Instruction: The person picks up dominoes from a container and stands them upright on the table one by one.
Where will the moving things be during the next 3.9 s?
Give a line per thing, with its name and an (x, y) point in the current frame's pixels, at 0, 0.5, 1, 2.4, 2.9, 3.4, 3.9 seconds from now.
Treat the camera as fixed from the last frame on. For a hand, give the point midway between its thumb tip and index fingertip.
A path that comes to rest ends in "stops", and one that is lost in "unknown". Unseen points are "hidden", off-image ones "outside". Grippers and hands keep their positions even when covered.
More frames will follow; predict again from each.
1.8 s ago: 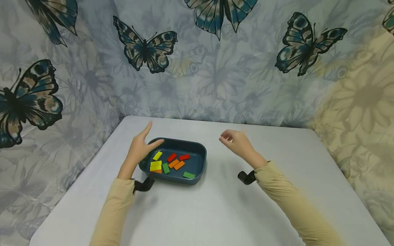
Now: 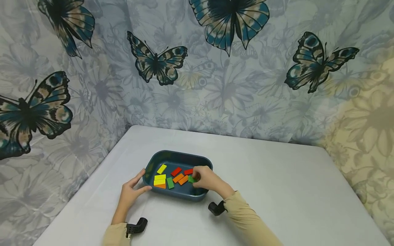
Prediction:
green domino: (191, 179) (224, 174) (231, 176) stops
right hand: (199, 183) (228, 176) (236, 178) (236, 177) (237, 173) (227, 154) (203, 157)

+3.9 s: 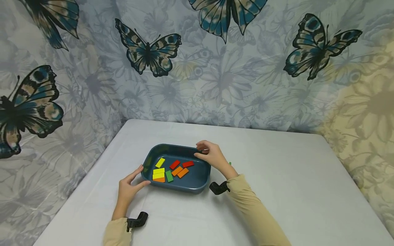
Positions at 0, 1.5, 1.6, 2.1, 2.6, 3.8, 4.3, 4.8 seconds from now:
green domino: (169, 176) (169, 177) (169, 177) (173, 177) (173, 177) (204, 155) (227, 156) (242, 161)
right hand: (200, 150) (171, 179) (172, 182) (175, 183) (176, 179) (208, 156) (232, 155) (247, 161)

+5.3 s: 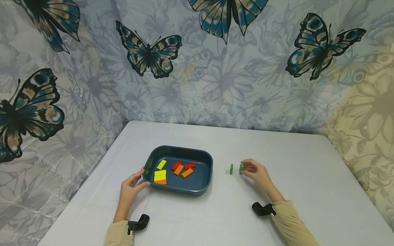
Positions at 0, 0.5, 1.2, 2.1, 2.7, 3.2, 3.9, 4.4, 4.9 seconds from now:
right hand: (247, 168) (246, 169) (246, 170) (246, 149) (205, 152) (190, 167) (191, 177) (195, 177) (191, 178)

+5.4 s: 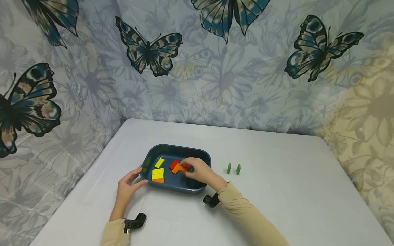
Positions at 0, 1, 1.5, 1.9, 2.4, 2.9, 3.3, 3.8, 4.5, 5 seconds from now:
orange domino: (182, 169) (244, 153) (247, 169) stops
right hand: (188, 169) (248, 154) (253, 169) (252, 171) (252, 171) (252, 171) (253, 163) (229, 155) (183, 171) (184, 175)

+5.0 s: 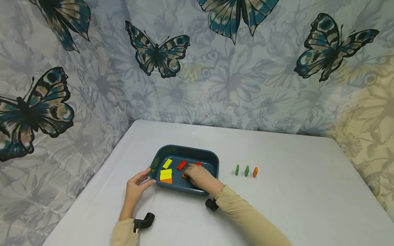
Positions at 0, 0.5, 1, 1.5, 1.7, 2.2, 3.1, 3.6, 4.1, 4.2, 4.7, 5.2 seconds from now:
orange domino: (185, 176) (189, 179) (184, 173) (204, 167) (223, 163) (264, 164) (265, 173) stops
right hand: (192, 176) (194, 180) (188, 176) (209, 166) (229, 162) (271, 162) (271, 172) (271, 172) (260, 155) (252, 153) (183, 167) (173, 180)

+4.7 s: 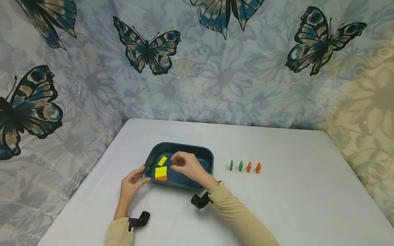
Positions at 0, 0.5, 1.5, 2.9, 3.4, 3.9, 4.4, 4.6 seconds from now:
orange domino: (161, 178) (161, 178) (160, 179) (164, 179) (164, 167) (183, 161) (207, 157) (216, 157)
right hand: (177, 164) (167, 178) (168, 181) (168, 181) (170, 169) (188, 161) (213, 158) (222, 157)

